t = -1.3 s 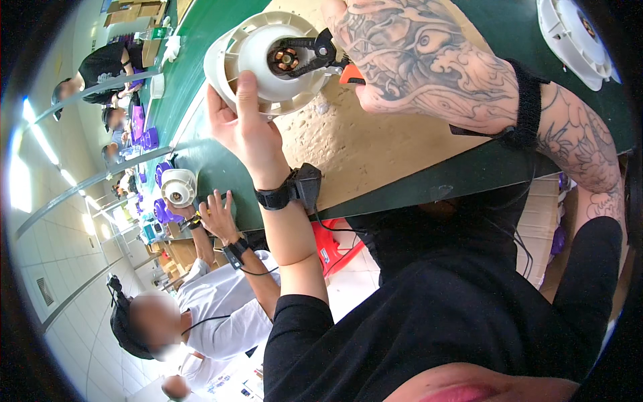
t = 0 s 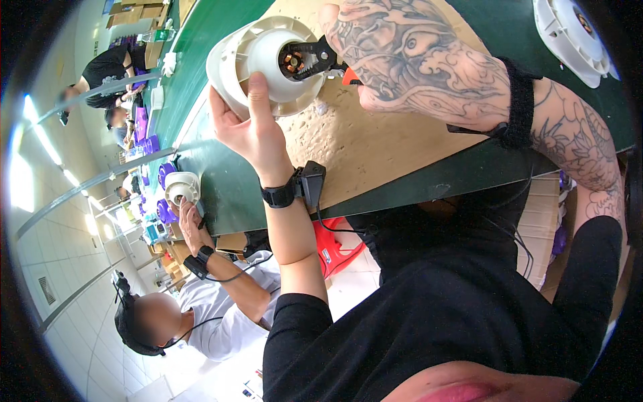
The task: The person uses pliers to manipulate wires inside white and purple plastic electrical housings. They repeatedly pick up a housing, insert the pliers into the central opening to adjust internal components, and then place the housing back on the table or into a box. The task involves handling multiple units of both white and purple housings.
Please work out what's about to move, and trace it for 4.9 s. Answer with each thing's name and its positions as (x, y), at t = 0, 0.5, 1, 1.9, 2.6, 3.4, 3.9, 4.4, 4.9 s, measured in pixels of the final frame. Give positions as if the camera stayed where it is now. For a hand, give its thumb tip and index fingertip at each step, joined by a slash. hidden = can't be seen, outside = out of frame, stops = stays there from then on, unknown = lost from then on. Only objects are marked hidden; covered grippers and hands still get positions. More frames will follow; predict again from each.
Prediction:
white round plastic housing: (269, 65) (254, 72) (268, 66) stops
right hand: (377, 77)/(357, 39) (370, 68)/(346, 26) (376, 68)/(348, 22) (362, 82)/(324, 20) (354, 81)/(331, 24) (354, 80)/(328, 23) (351, 80)/(324, 23) (375, 73)/(339, 32) (378, 84)/(358, 36)

